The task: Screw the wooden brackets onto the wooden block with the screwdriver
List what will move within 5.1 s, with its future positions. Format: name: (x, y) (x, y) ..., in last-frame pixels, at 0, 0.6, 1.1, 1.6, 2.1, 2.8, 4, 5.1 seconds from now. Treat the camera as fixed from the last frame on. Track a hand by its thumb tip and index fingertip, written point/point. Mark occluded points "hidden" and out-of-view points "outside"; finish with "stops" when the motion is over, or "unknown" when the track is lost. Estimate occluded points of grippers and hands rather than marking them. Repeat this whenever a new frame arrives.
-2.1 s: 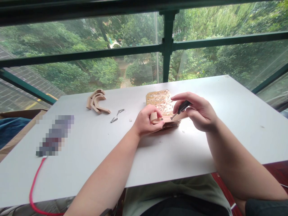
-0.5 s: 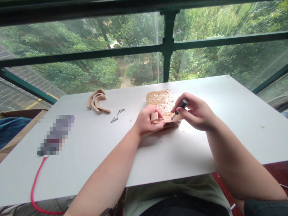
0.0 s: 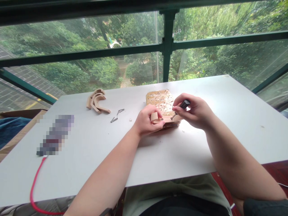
right hand: (173, 110)/(177, 109) (173, 108)/(175, 94) (182, 109)/(178, 105) (174, 112)/(175, 109) (175, 109)/(187, 112) (182, 109)/(177, 107) (174, 112)/(172, 93) (173, 112)/(178, 109)

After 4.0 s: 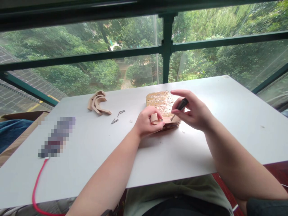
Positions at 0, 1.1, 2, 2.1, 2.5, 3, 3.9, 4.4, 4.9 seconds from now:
right hand: (174, 113)/(171, 95) (172, 113)/(178, 110) (172, 114)/(172, 97) (174, 114)/(171, 98) (182, 112)/(172, 100) (177, 112)/(175, 108) (173, 111)/(173, 101) (179, 113)/(174, 110) (173, 115)/(179, 111)

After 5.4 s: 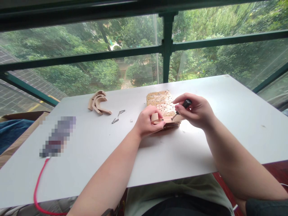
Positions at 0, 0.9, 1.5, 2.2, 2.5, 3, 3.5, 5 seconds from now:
right hand: (176, 108)/(176, 107) (177, 110)/(174, 110) (175, 105)/(181, 109) (183, 111)/(177, 107) (178, 110)/(178, 108) (174, 111)/(175, 104) (184, 110)/(174, 102) (183, 112)/(177, 108)

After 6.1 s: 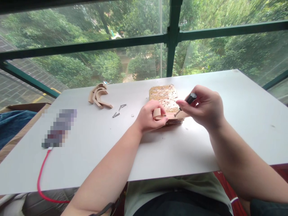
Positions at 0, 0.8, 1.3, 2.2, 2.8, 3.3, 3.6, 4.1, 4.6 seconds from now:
black-handled screwdriver: (188, 101) (194, 92) (193, 96) (207, 93) (192, 97) (211, 125) (206, 126) (200, 127) (195, 128)
wooden block: (166, 102) (165, 102) (163, 101) (161, 102) (159, 100) (170, 112) (170, 112) (169, 111) (167, 113)
curved wooden bracket: (171, 116) (170, 114) (166, 107) (163, 99) (160, 96) (179, 124) (177, 126) (176, 125) (175, 125)
left hand: (165, 118)/(163, 115) (164, 118)/(162, 113) (161, 113)/(157, 107) (146, 97)/(147, 96) (140, 94)/(143, 94) (166, 124)/(163, 115) (165, 134)/(162, 120) (163, 132)/(161, 120) (116, 116)/(116, 107)
right hand: (177, 103)/(192, 106) (192, 91)/(191, 90) (183, 98)/(184, 93) (201, 87)/(197, 84) (187, 98)/(183, 93) (201, 123)/(198, 115) (193, 127)/(192, 125) (194, 128)/(192, 123) (186, 128)/(184, 123)

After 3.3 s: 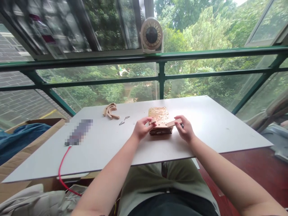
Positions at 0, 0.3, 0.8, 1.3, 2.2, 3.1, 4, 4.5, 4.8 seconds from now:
black-handled screwdriver: (181, 124) (180, 125) (177, 127) (175, 129) (176, 128) (172, 111) (178, 110) (176, 113) (176, 113)
curved wooden bracket: (110, 113) (110, 113) (110, 113) (110, 113) (111, 106) (154, 107) (161, 115) (160, 118) (159, 118)
left hand: (155, 124)/(154, 121) (155, 132)/(153, 124) (154, 132)/(152, 123) (123, 122)/(123, 117) (120, 113)/(122, 112) (163, 112)/(167, 107) (150, 116)/(150, 110) (148, 117)/(150, 113) (148, 118)/(150, 113)
right hand: (175, 122)/(175, 119) (172, 127)/(172, 126) (172, 127)/(172, 125) (169, 129)/(169, 127) (171, 129)/(171, 125) (164, 110)/(166, 110) (172, 111)/(170, 109) (172, 115)/(169, 110) (172, 115)/(169, 111)

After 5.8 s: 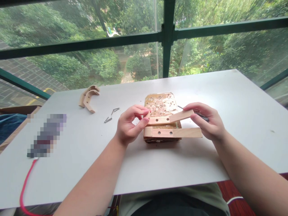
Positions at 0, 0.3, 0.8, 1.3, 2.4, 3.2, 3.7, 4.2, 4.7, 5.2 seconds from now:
black-handled screwdriver: (198, 115) (199, 115) (200, 115) (201, 115) (219, 110) (216, 109) (217, 109) stops
metal screw: hidden hidden hidden hidden (110, 118) (109, 116) (124, 89) (152, 100) (161, 119) (160, 119)
left hand: (147, 120)/(146, 116) (146, 119)/(146, 115) (147, 119)/(149, 110) (141, 115)/(144, 107) (109, 121)/(108, 119) (112, 118)/(111, 117) (126, 94)/(123, 90) (152, 105)/(153, 100) (159, 121)/(162, 120) (156, 121)/(159, 121)
right hand: (191, 115)/(185, 111) (189, 116)/(185, 110) (190, 116)/(185, 108) (192, 116)/(187, 106) (212, 103)/(211, 99) (210, 102)/(209, 99) stops

